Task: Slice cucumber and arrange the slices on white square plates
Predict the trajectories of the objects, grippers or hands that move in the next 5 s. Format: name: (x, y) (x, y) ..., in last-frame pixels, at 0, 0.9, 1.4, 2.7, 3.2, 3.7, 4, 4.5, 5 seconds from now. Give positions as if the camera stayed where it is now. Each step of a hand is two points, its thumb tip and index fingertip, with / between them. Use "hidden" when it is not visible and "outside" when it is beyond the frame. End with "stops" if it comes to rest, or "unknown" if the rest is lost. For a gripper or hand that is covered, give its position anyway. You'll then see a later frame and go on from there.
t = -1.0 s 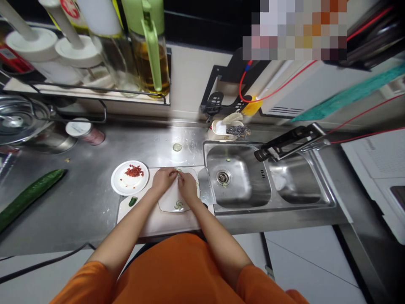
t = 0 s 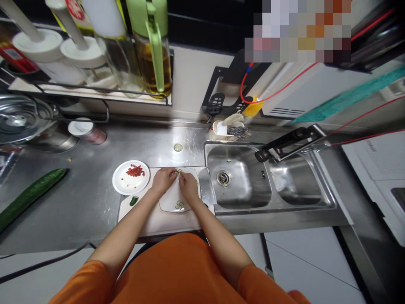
left hand: (176, 172)/(177, 171) (177, 175)/(179, 173) (177, 172)/(177, 173) (177, 171)/(176, 174) (177, 171)/(177, 174) (177, 171)/(177, 173) (177, 171)/(178, 172) (156, 176)/(157, 176) (144, 174)/(144, 175)
right hand: (182, 177)/(178, 172) (182, 174)/(180, 174) (182, 172)/(179, 173) (184, 175)/(179, 172) (184, 175)/(179, 172) (184, 175)/(179, 172) (184, 174)/(179, 172) (183, 181)/(179, 178) (179, 191)/(174, 188)

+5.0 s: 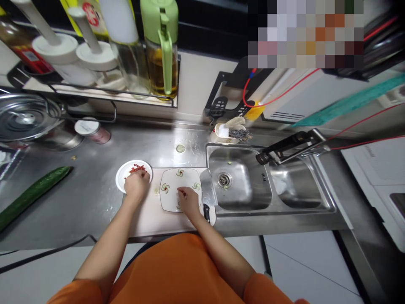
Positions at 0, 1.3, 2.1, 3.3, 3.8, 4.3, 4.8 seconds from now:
pinch of chopped red chili: (143, 174) (155, 177) (180, 189) (198, 189) stops
left hand: (147, 174)/(146, 175) (153, 178)/(152, 176) (180, 189)/(180, 188) (195, 189)/(196, 191) (195, 186)/(196, 188) stops
right hand: (181, 191)/(176, 189) (182, 190)/(178, 189) (184, 190)/(181, 189) (201, 191)/(200, 191) (203, 192)/(200, 189) (201, 193)/(196, 187) (200, 192)/(195, 186)

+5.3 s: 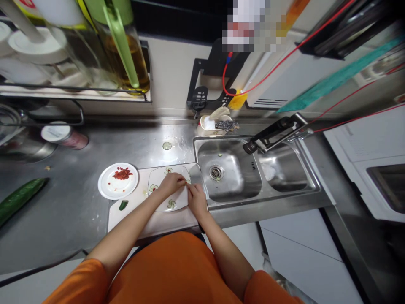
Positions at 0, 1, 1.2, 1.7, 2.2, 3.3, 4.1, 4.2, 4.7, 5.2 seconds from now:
left hand: (185, 181)/(186, 182) (170, 185)/(170, 185) (175, 190)/(173, 190) (171, 190)/(173, 190) (170, 203)/(171, 201) (168, 205)/(169, 204) stops
right hand: (190, 188)/(185, 183) (190, 193)/(186, 191) (186, 195)/(182, 196) (186, 198)/(182, 198) (175, 202)/(172, 203) stops

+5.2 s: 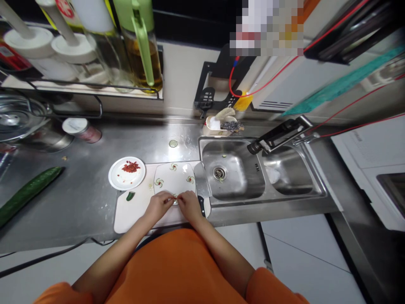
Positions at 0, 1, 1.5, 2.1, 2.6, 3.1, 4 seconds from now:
left hand: (173, 199)/(175, 199) (153, 199)/(152, 197) (157, 196)/(154, 193) (161, 197)/(160, 194) (159, 197)/(157, 192) (153, 200)/(152, 194) (152, 204)/(151, 196)
right hand: (179, 197)/(178, 200) (194, 199)/(190, 199) (198, 195)/(194, 190) (198, 194)/(191, 191) (196, 193)/(191, 189) (194, 192)/(193, 188) (185, 194)/(187, 187)

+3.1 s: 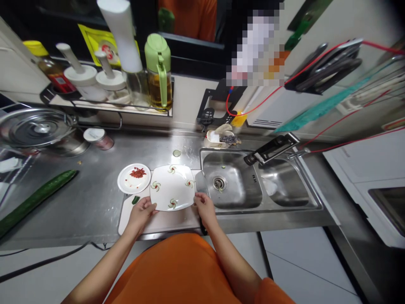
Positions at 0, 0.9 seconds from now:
right hand: (195, 197)/(194, 194) (187, 199)/(188, 193)

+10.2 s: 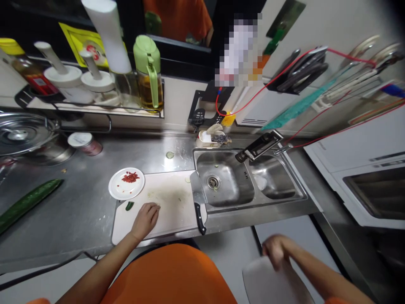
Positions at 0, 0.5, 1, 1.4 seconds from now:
empty white square plate: (273, 284) (183, 163) (170, 158) (170, 157)
right hand: (251, 232)/(255, 229) (195, 166)/(194, 161) (179, 162)/(179, 156) (178, 163)/(179, 158)

